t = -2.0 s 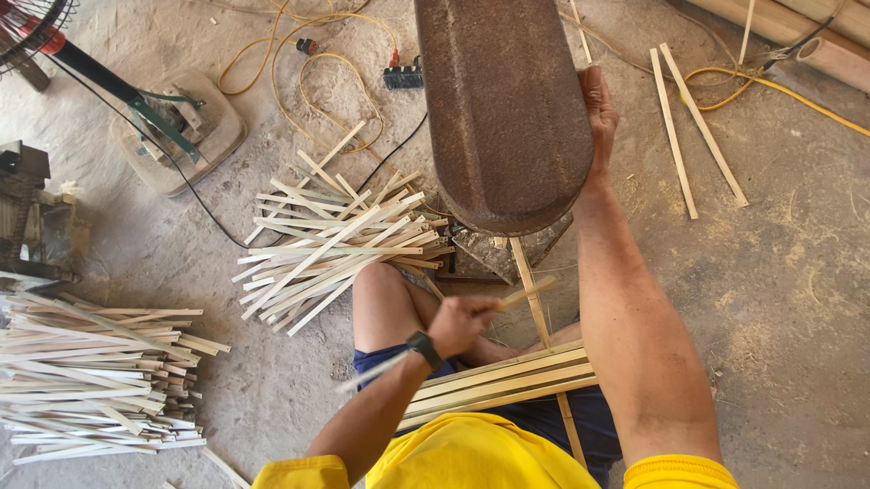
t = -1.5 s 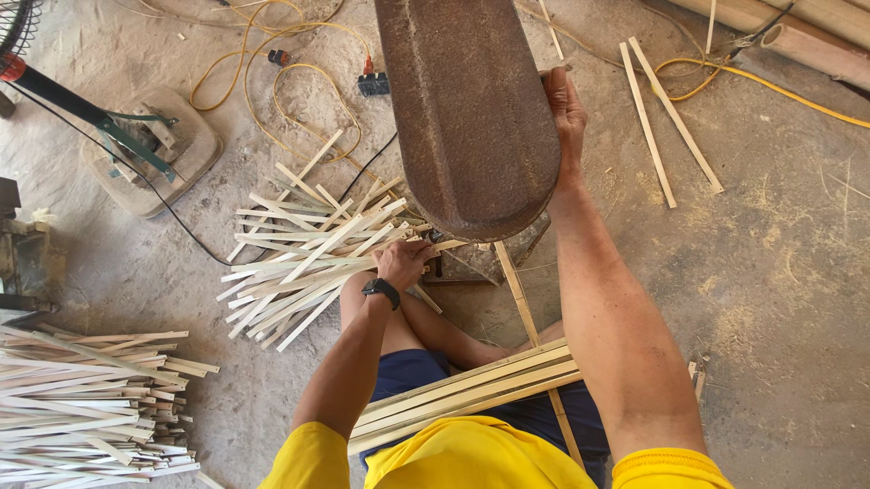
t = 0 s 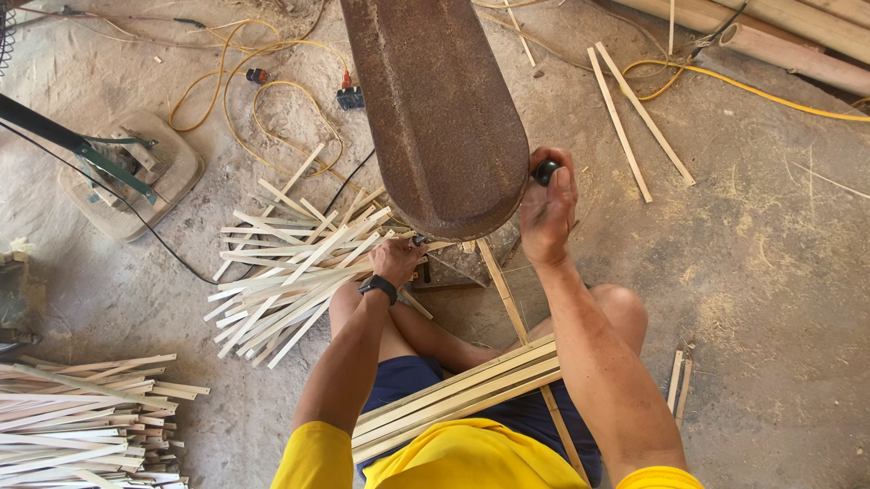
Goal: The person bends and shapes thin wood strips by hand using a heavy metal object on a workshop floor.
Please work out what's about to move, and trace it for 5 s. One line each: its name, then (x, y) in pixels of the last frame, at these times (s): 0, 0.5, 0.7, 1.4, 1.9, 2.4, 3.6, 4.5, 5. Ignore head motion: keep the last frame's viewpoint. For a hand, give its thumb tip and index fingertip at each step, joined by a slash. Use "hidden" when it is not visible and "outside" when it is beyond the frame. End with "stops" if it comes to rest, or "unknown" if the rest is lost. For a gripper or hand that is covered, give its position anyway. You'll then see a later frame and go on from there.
drill press lever with black knob: (545, 171) (512, 92) (508, 86) (513, 84) (508, 85) (513, 89) (542, 153) (540, 144) (507, 93)
bundle of bamboo strips: (459, 397) (459, 397) (459, 397) (459, 327) (443, 352) stops
thin bamboo strip: hidden hidden hidden hidden (430, 302) (357, 279) (355, 276) (358, 273) (319, 274)
left hand: (427, 246)/(412, 248) (426, 249)/(412, 255) (407, 248)/(400, 245) (480, 346)/(461, 309) (455, 290)/(454, 286) (406, 259)/(408, 253) (416, 251)/(408, 252) (424, 247)/(412, 254) (398, 249)/(387, 234)
right hand: (559, 173)/(536, 160) (529, 80)/(508, 89) (523, 74)/(496, 83) (527, 88)/(492, 83) (523, 85)/(494, 78) (524, 86)/(490, 91) (548, 159)/(522, 151) (545, 145)/(517, 147) (522, 87)/(484, 91)

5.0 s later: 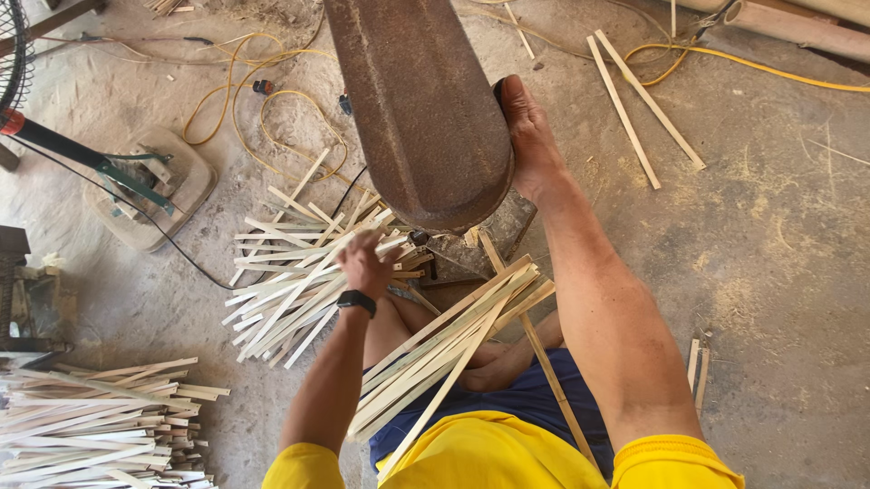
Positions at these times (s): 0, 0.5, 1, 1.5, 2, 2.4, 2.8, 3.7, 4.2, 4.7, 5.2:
drill press lever with black knob: (500, 90) (502, 92) (508, 90) (510, 91) (506, 93) (510, 97) (526, 119) (532, 156) (538, 188) (505, 100) (507, 92)
thin bamboo strip: hidden (423, 294) (350, 270) (362, 264) (358, 268) (356, 272) (354, 275) (355, 278) (353, 277) (350, 280) (197, 448)
left hand: (401, 249)/(389, 234) (444, 274)/(450, 278) (411, 252)/(408, 249) (418, 251)/(413, 247) (416, 246)/(409, 251) (413, 246)/(409, 245) (415, 247)/(411, 248) (428, 245)/(407, 261) (428, 245)/(412, 259) (423, 247)/(410, 253) (248, 416)/(239, 426)
right hand: (514, 82)/(478, 89) (518, 86)/(479, 93) (522, 86)/(486, 88) (521, 87)/(485, 95) (519, 90)/(485, 96) (523, 94)/(488, 102) (535, 122)/(504, 132) (538, 167)/(509, 159) (545, 202)/(519, 191) (512, 100)/(491, 107) (518, 93)/(475, 116)

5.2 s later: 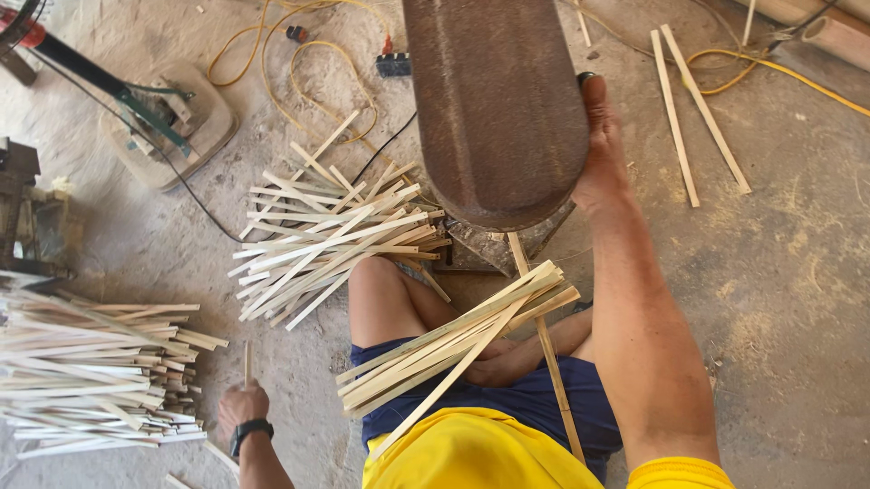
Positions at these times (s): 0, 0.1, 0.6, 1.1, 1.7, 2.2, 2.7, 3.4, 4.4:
drill press lever with black knob: (585, 80) (583, 80) (584, 77) (585, 79) (581, 82) (597, 117) (599, 143) (592, 115) (565, 51)
thin bamboo strip: (247, 407) (243, 440) stops
thin bamboo strip: hidden hidden (434, 329) (393, 250) (372, 245) (371, 247) (382, 243) (383, 243) (342, 248)
left hand: (256, 370)/(245, 378) (276, 381)/(242, 386) (489, 305)/(486, 301) (435, 242)/(431, 241) (437, 231)/(435, 229) (437, 233)/(434, 230) (455, 230)/(439, 232) (455, 232)/(440, 228) (424, 235)/(415, 227)
right hand: (598, 83)/(542, 102) (594, 83)/(540, 103) (595, 81)/(542, 92) (596, 83)/(553, 83) (594, 87)/(555, 79) (598, 130)/(560, 129) (607, 159)/(571, 139) (598, 126)/(566, 137) (572, 43)/(539, 57)

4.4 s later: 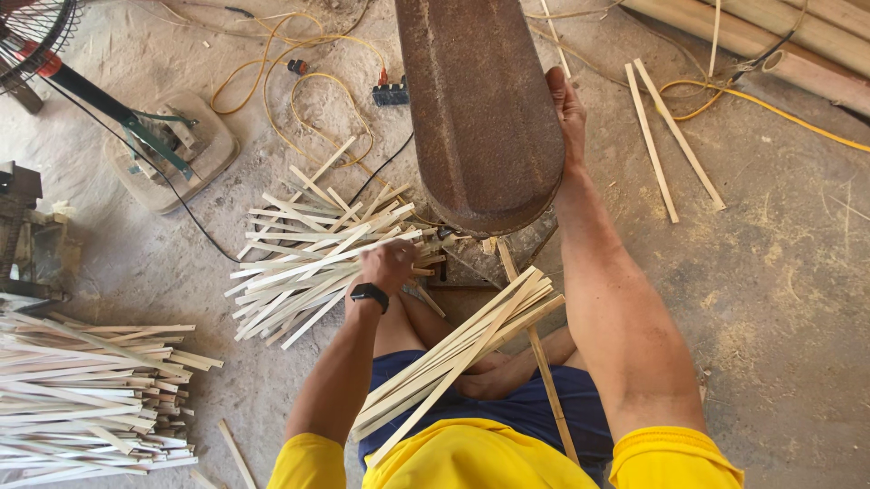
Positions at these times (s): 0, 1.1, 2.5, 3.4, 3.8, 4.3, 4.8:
drill press lever with black knob: (549, 79) (552, 76) (582, 163) (557, 82) (565, 80) hidden hidden
bundle of bamboo strips: (454, 353) (454, 353) (454, 353) (454, 353) (454, 353) (461, 362) (489, 333)
thin bamboo strip: hidden (377, 267) (382, 261) (308, 319) (279, 404) outside outside
left hand: (420, 251)/(410, 244) (437, 251)/(435, 247) (451, 242)/(436, 246) (381, 265)/(377, 269) (288, 381)/(257, 375) (494, 360)/(488, 334) (530, 317)/(526, 304)
right hand: (555, 72)/(525, 84) (558, 72)/(532, 84) (595, 167)/(568, 160) (564, 79)/(532, 99) (577, 79)/(539, 90) (502, 104)/(474, 116) (418, 137)/(399, 149)

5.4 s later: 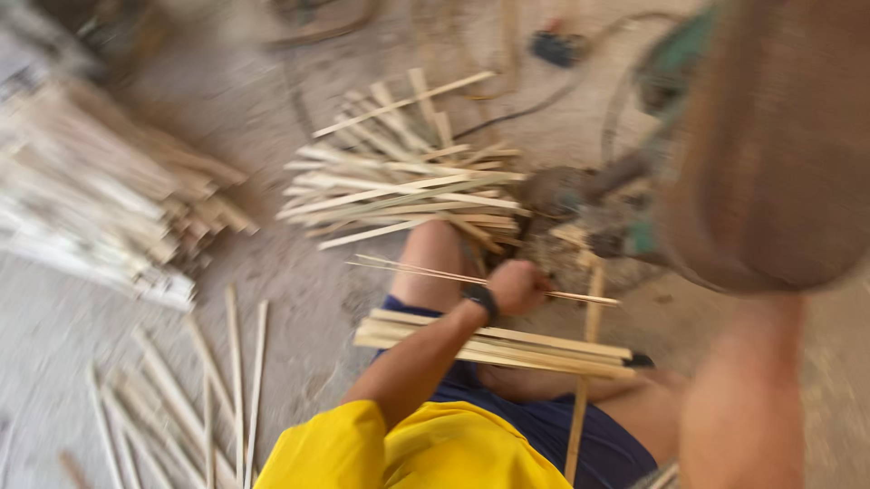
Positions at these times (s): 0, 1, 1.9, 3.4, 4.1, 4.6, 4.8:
drill press lever with black knob: hidden outside (852, 310) outside outside outside (866, 296)
thin bamboo strip: (487, 280) (479, 239) (492, 225) hidden hidden hidden hidden
thin bamboo strip: (478, 284) (494, 316) (494, 316) (493, 309) (483, 229) stops
left hand: (540, 291)/(548, 291) (551, 259)/(548, 252) (559, 255)/(543, 248) (575, 331)/(577, 319) (561, 254)/(542, 248) stops
right hand: (815, 175)/(778, 168) outside/(869, 199) (865, 326)/(826, 284) outside/(846, 208) outside/(828, 218) outside/(825, 252) outside/(827, 268)

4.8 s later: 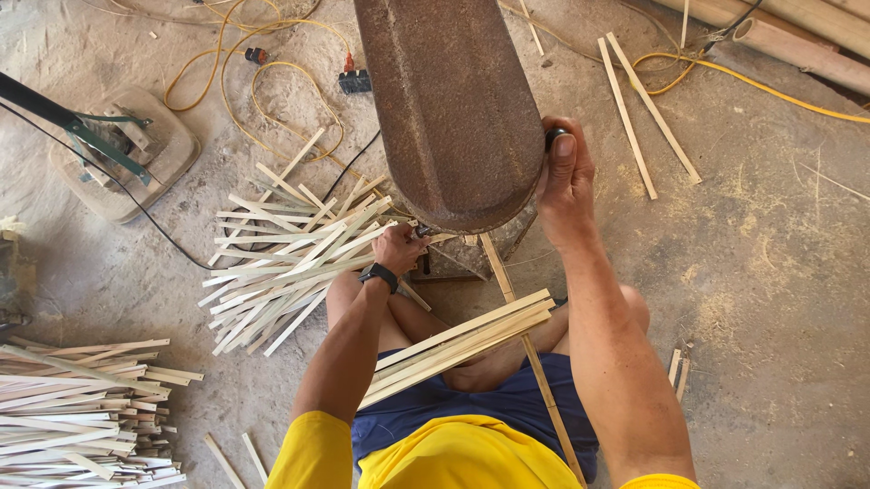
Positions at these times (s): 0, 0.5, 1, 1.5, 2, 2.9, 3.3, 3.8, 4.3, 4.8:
drill press lever with black knob: (557, 139) (561, 173) (526, 71) (528, 65) (528, 64) (535, 98) (549, 138) (556, 162) (560, 174) (521, 76)
thin bamboo strip: hidden hidden hidden hidden (376, 290) (357, 263) (354, 261) (355, 262) (354, 263) (317, 267)
left hand: (428, 238)/(411, 244) (428, 238)/(413, 239) (424, 238)/(412, 239) (490, 313)/(479, 300) (434, 264)/(434, 257) (424, 243)/(414, 238) (423, 242)/(411, 236) (424, 241)/(412, 236) (424, 243)/(413, 237) (390, 252)/(383, 233)
right hand: (559, 142)/(530, 136) (569, 184)/(543, 175) (541, 63)/(519, 74) (530, 63)/(503, 70) (535, 63)/(508, 75) (545, 93)/(509, 106) (555, 142)/(524, 141) (564, 170)/(538, 162) (568, 180)/(541, 174) (534, 73)/(501, 71)

